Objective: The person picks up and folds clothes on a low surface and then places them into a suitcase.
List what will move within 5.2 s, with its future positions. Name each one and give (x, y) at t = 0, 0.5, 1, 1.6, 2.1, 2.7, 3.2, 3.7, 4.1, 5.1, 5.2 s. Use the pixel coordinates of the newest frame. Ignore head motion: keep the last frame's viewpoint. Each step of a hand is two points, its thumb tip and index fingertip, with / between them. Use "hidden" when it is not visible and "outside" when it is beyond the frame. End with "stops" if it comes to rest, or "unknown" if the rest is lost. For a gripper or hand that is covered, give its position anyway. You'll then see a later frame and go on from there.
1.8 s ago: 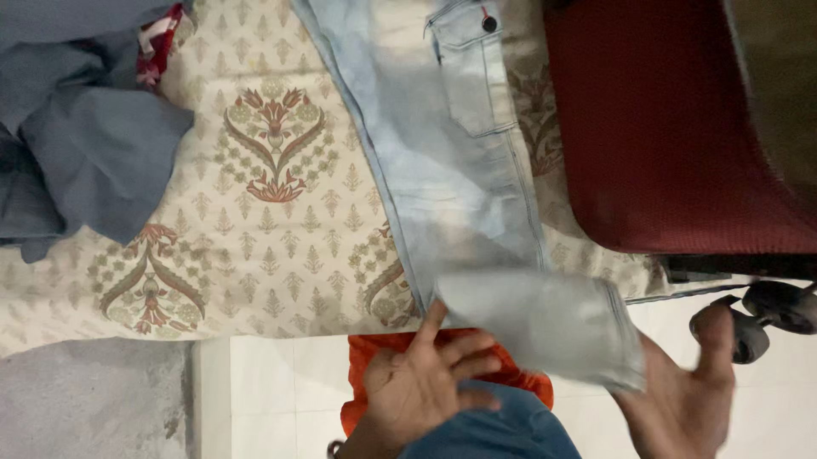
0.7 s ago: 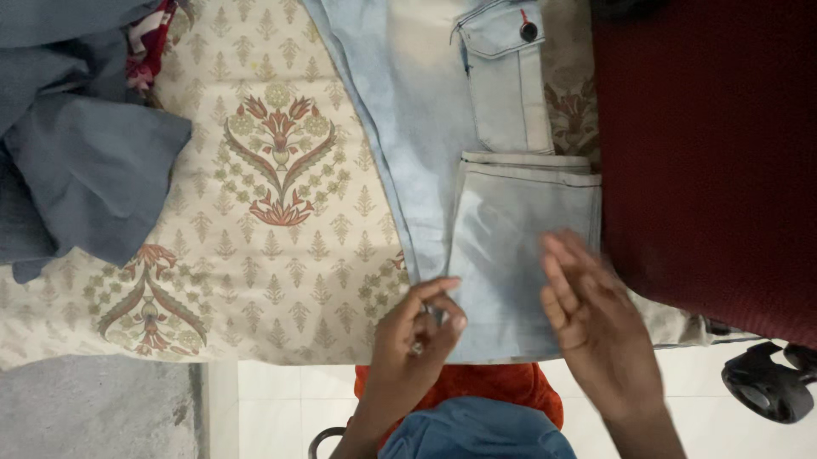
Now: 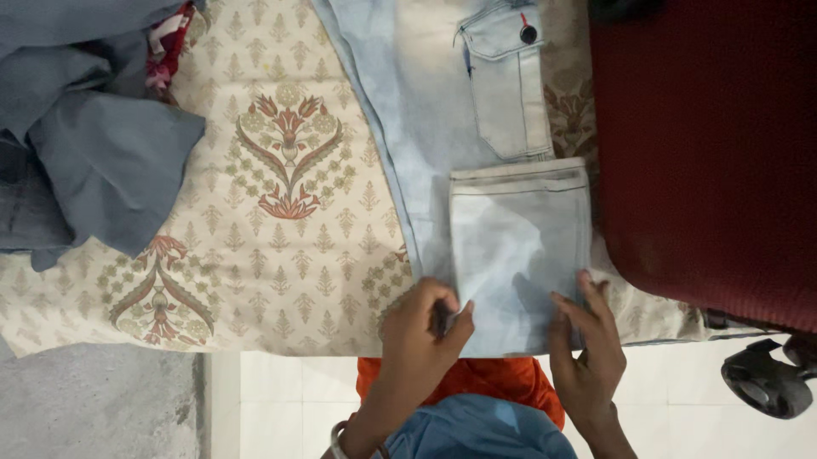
light blue jeans: (472, 172) (476, 182) (471, 181) (458, 215) (442, 178) (421, 151) (420, 132) (430, 107) (428, 93) (485, 246) (478, 234)
left hand: (473, 311)/(452, 307) (460, 373)/(434, 312) (439, 354)/(468, 340) (438, 448)/(450, 446) (385, 209)/(404, 198) (412, 193)/(380, 142) (385, 131)/(381, 122) outside outside (399, 338)/(455, 313) (411, 324)/(436, 297)
right hand: (556, 319)/(561, 301) (559, 359)/(577, 339) (557, 366)/(587, 313) (583, 458)/(607, 417) (515, 251)/(575, 182) (453, 251)/(474, 183) (408, 238)/(426, 164) (369, 205)/(363, 146) (373, 203)/(367, 144) (495, 277)/(492, 238) (500, 267)/(498, 225)

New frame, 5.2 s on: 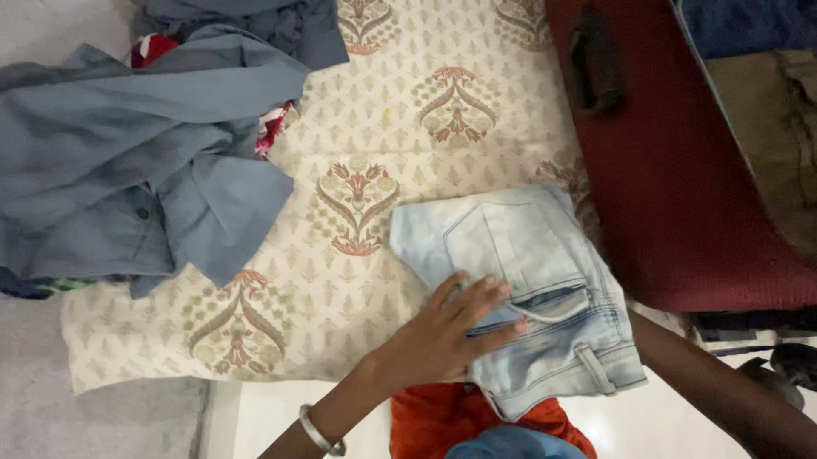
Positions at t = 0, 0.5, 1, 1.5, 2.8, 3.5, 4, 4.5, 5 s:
light blue jeans: (523, 291) (514, 277) (505, 278) (514, 279) (503, 280) (505, 280) (507, 277) (503, 284) (502, 294)
left hand: (479, 364)/(518, 324) (467, 313)/(487, 310) (430, 209)/(424, 189) (431, 207)/(421, 192) (500, 334)/(490, 247) (474, 299)/(474, 281) (462, 302)/(429, 260) (458, 294)/(446, 269) (482, 310)/(451, 260)
right hand: (536, 325)/(528, 291) (576, 305)/(578, 259) (576, 258)/(590, 225) (572, 242)/(593, 205) (515, 312)/(502, 243) (512, 291)/(520, 228) (536, 291)/(569, 224) (551, 287)/(594, 231) (538, 299)/(569, 236)

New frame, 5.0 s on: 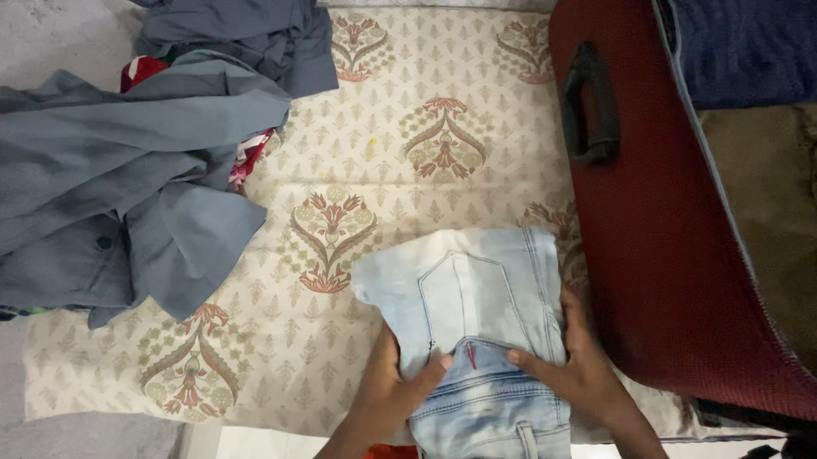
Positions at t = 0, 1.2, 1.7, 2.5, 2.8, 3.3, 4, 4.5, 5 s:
light blue jeans: (472, 342) (505, 184) (666, 79) outside outside outside outside outside outside
left hand: (447, 361)/(421, 302) (465, 118)/(432, 85) outside outside outside outside outside outside outside
right hand: (510, 351)/(550, 282) (489, 103)/(485, 27) outside outside outside outside outside outside outside

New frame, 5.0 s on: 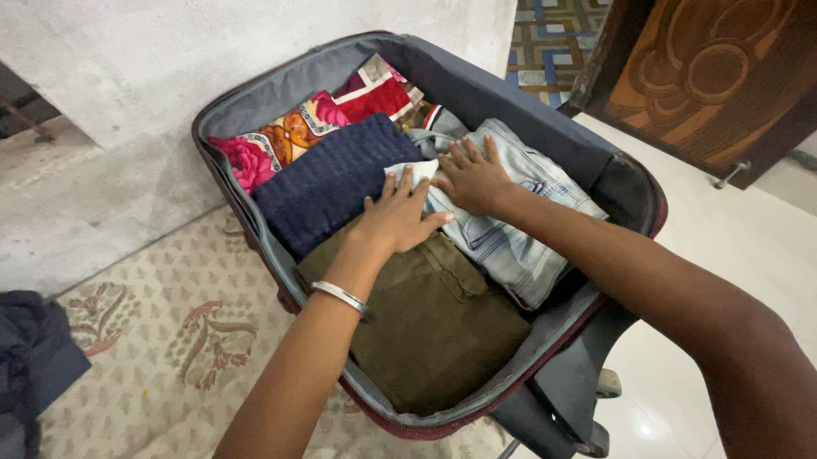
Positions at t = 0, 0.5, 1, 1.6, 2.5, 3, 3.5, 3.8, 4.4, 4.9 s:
light blue jeans: (511, 214) (496, 227) (448, 238) hidden hidden hidden hidden hidden hidden hidden
left hand: (450, 216)/(424, 178) (429, 225)/(407, 173) (75, 258)/outside (118, 454)/(71, 438) outside outside (99, 451)/(68, 435) outside outside outside
right hand: (437, 183)/(442, 155) (424, 192)/(420, 170) (89, 219)/(36, 168) (108, 438)/(97, 409) outside/(98, 423) outside/(111, 437) (121, 437)/(112, 409) (152, 378)/(151, 369) (141, 409)/(129, 399) outside/(103, 448)

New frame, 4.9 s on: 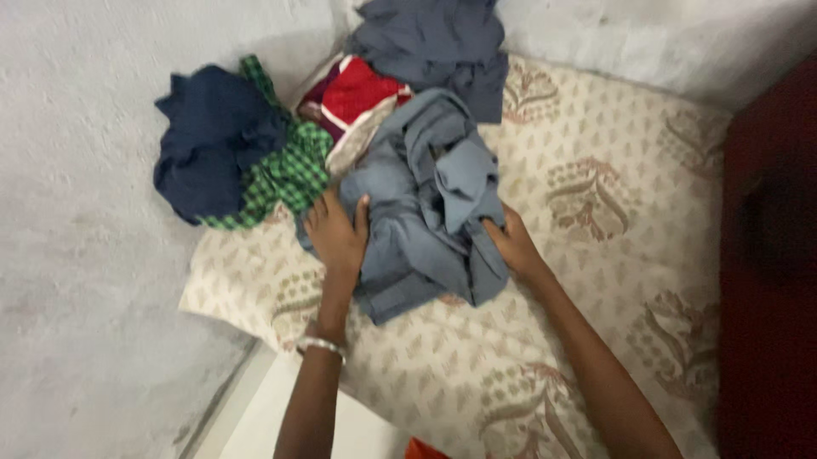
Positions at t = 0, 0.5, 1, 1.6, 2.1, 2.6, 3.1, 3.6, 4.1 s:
grey trousers: (415, 210) (415, 187) (450, 218) (678, 262) (572, 243) (556, 258) (543, 266) (551, 259) (573, 226)
left hand: (366, 194)/(335, 186) (361, 189)/(335, 178) (360, 186)/(342, 178) (615, 104)/(642, 21) (500, 186)/(480, 164) (491, 161)/(499, 161) (483, 185)/(461, 149) (498, 135)/(486, 135) (487, 70)/(480, 78)
right hand: (481, 219)/(476, 198) (468, 198)/(509, 157) (489, 213)/(506, 179) (558, 456)/(506, 428) (600, 177)/(612, 159) (619, 184)/(580, 201) (573, 177)/(569, 175) (613, 163)/(613, 154) (728, 125)/(750, 113)

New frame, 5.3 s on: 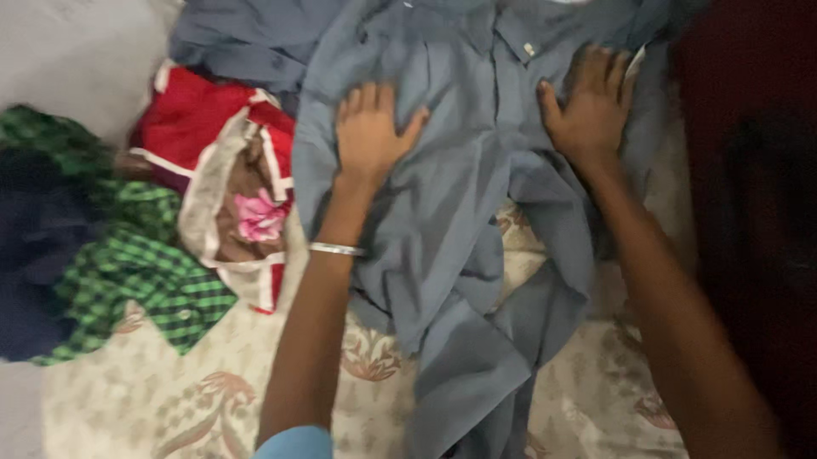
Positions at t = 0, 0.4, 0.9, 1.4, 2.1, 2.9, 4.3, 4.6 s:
grey trousers: (479, 179) (489, 208) (495, 238) (481, 235) (465, 261) (446, 309) (409, 346) (425, 351)
left hand: (422, 113)/(389, 89) (447, 166)/(418, 128) (361, 272)/(309, 258) (338, 267)/(349, 286) (347, 317)/(334, 304) (207, 363)/(269, 328) outside outside
right hand: (542, 86)/(593, 46) (536, 143)/(529, 119) (401, 335)/(451, 297) (426, 297)/(464, 279) (382, 368)/(405, 334) outside outside outside

